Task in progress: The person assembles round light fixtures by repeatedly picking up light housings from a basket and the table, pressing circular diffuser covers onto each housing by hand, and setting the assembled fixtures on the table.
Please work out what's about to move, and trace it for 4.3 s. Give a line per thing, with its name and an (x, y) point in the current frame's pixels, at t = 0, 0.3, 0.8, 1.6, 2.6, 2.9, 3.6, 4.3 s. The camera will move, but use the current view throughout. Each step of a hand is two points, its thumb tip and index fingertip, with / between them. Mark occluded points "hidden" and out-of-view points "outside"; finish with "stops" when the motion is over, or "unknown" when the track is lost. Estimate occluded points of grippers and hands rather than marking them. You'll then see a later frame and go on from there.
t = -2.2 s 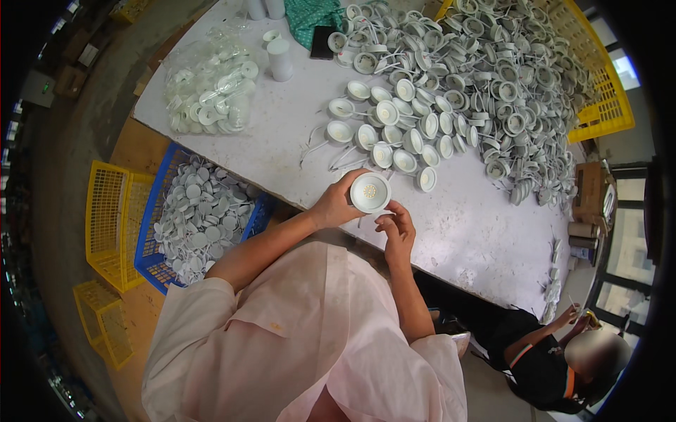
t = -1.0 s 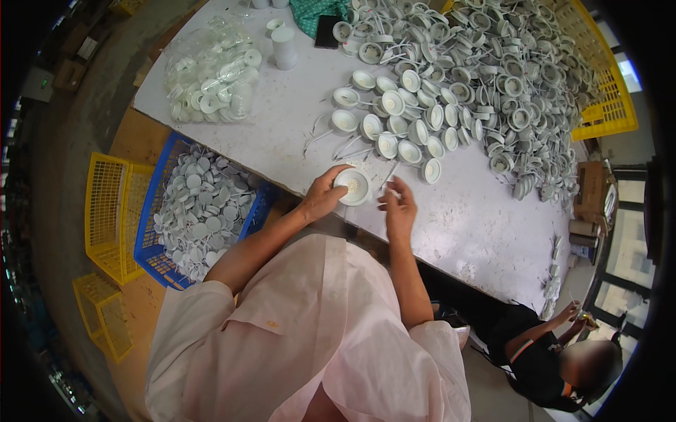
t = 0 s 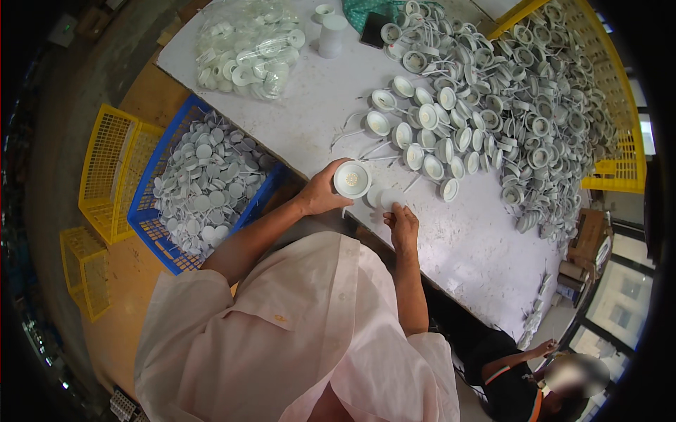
white round light housing with wire: (352, 179) (357, 183) (363, 185) (366, 184) (367, 189) (365, 187) (202, 175) hidden
white circular diffuser cover: (392, 200) (392, 195) (382, 191) (367, 182) (367, 188) (365, 186) (201, 174) hidden
left hand: (350, 203)/(350, 163) (355, 207)/(358, 165) (360, 211)/(367, 168) (363, 192)/(370, 170) (365, 186)/(372, 172) (363, 186)/(368, 171) (195, 171)/(194, 168) (232, 188)/(232, 183)
right hand: (396, 205)/(390, 204) (398, 203)/(393, 199) (390, 206)/(390, 192) (373, 209)/(372, 190) (374, 211)/(372, 195) (376, 212)/(372, 194) (387, 202)/(399, 202) (389, 200)/(392, 205)

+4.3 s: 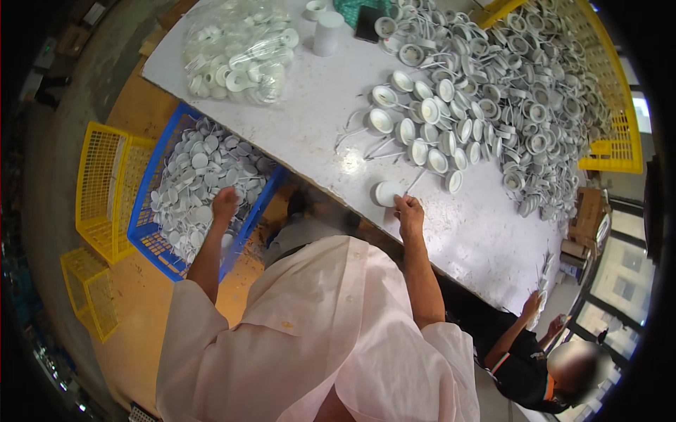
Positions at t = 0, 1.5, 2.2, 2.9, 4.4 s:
white circular diffuser cover: (389, 193) (417, 227) (492, 245) (461, 240) (418, 195)
white round light housing with wire: hidden (520, 255) (520, 255) (475, 242) (413, 192)
left hand: (235, 195)/(234, 191) (413, 222)/(407, 225) (406, 224)/(405, 220) (440, 233)/(461, 221) (386, 208)/(385, 162)
right hand: (397, 197)/(400, 200) (428, 227)/(426, 232) (495, 248)/(492, 249) (465, 245)/(462, 242) (426, 200)/(425, 204)

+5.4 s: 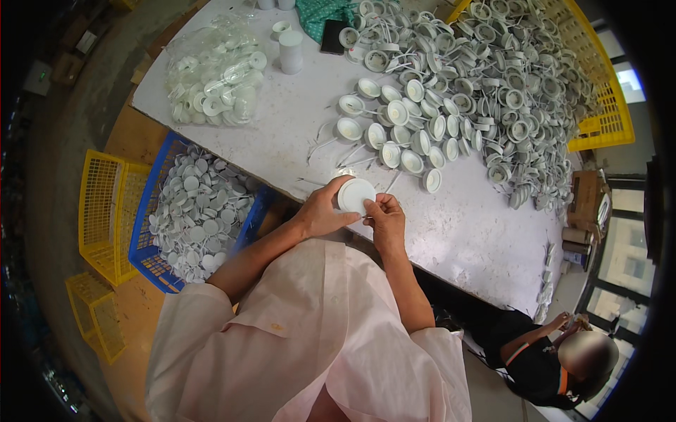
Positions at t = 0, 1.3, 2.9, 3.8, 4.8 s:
white circular diffuser cover: (357, 196) (358, 205) (215, 220) hidden hidden
white round light housing with wire: (356, 197) (360, 208) (239, 222) hidden hidden
white round light housing with wire: hidden (513, 248) (512, 242) (434, 208) (331, 193)
left hand: (354, 219)/(351, 178) (352, 204)/(359, 188) (215, 227)/(210, 216) (200, 216)/(199, 209) (343, 205)/(331, 169)
right hand: (366, 201)/(373, 200) (365, 202)/(375, 207) (495, 232)/(493, 240) (407, 233)/(410, 236) (369, 209)/(382, 204)

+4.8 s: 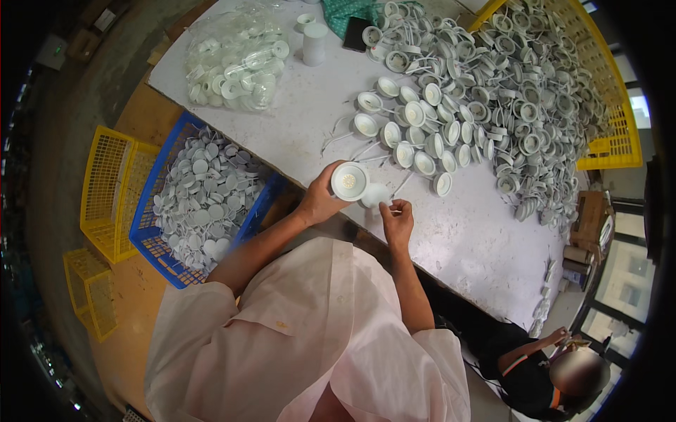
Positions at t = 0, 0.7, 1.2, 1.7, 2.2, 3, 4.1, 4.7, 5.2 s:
white circular diffuser cover: (376, 195) (375, 194) (386, 195) (378, 197) (377, 195) (377, 194) (368, 194) (387, 200) (356, 189)
left hand: (355, 199)/(346, 162) (356, 202)/(348, 163) (351, 203)/(348, 163) (337, 185)/(345, 173) (333, 186)/(340, 173) (345, 203)/(345, 166) (348, 197)/(346, 170) (337, 185)/(338, 169) (335, 168)/(352, 168)
right hand: (379, 206)/(392, 203) (381, 198)/(390, 200) (390, 199)/(390, 205) (381, 203)/(377, 206) (382, 201)/(379, 202) (384, 200)/(378, 203) (376, 198)/(374, 202) (395, 217)/(390, 208) (367, 208)/(360, 193)

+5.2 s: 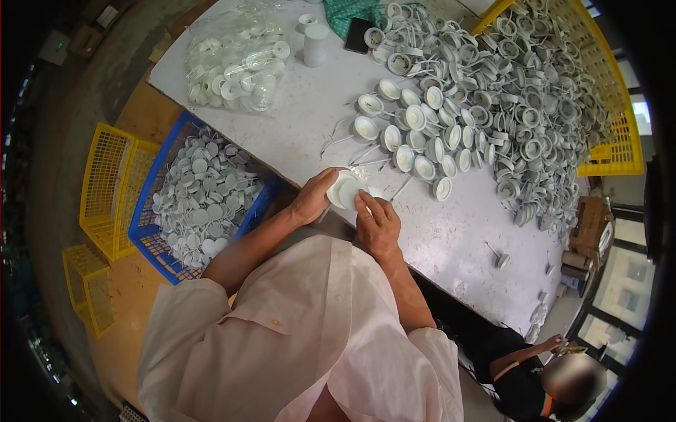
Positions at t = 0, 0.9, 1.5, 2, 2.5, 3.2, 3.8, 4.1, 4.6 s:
white round light housing with wire: (343, 188) (346, 193) (342, 194) (241, 189) hidden hidden hidden hidden hidden
white circular diffuser cover: (354, 194) (346, 192) (342, 193) (241, 188) hidden hidden hidden hidden hidden
white round light housing with wire: hidden hidden hidden hidden (483, 253) (486, 250) (406, 215) (348, 190) (307, 185)
left hand: (333, 171)/(350, 172) (341, 191)/(349, 177) (338, 192)/(345, 179) (244, 191)/(235, 178) (168, 219)/(156, 215) (281, 200)/(281, 198) (396, 235)/(401, 189) (351, 214)/(346, 172) (319, 203)/(310, 170)
right hand: (364, 212)/(358, 198) (353, 215)/(347, 200) (349, 218)/(342, 201) (386, 212)/(387, 197) (414, 228)/(419, 219) (468, 255)/(466, 261) (390, 228)/(392, 231) (376, 219)/(381, 219) (378, 202)/(387, 203)

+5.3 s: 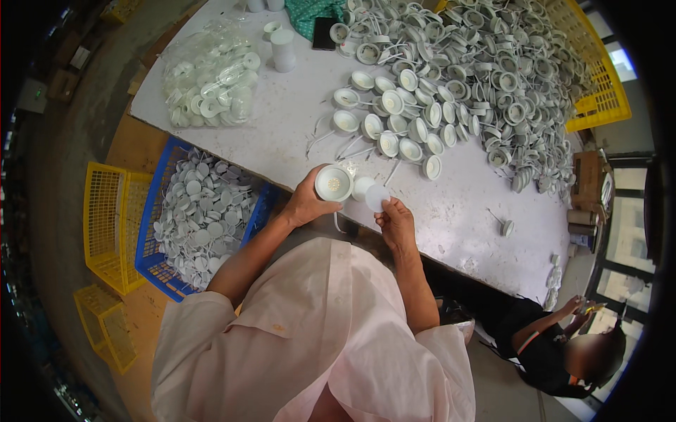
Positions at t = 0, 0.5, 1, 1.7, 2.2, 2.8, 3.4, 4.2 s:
white round light housing with wire: (334, 184) (343, 188) (342, 187) (338, 184) (340, 188) (344, 191) (298, 179) (229, 189)
white circular diffuser cover: (377, 198) (387, 189) (349, 186) (342, 182) (341, 186) (343, 190) (305, 180) (248, 189)
left hand: (339, 206)/(331, 167) (347, 212)/(343, 171) (347, 197)/(348, 172) (338, 191)/(344, 169) (337, 195)/(343, 173) (344, 185)/(346, 176) (304, 183)/(303, 165) (245, 196)/(243, 180)
right hand: (385, 202)/(382, 201) (389, 197)/(390, 191) (357, 213)/(353, 194) (352, 205)/(344, 190) (351, 211)/(346, 194) (348, 215)/(345, 196) (347, 201)/(351, 182) (322, 184)/(325, 175)

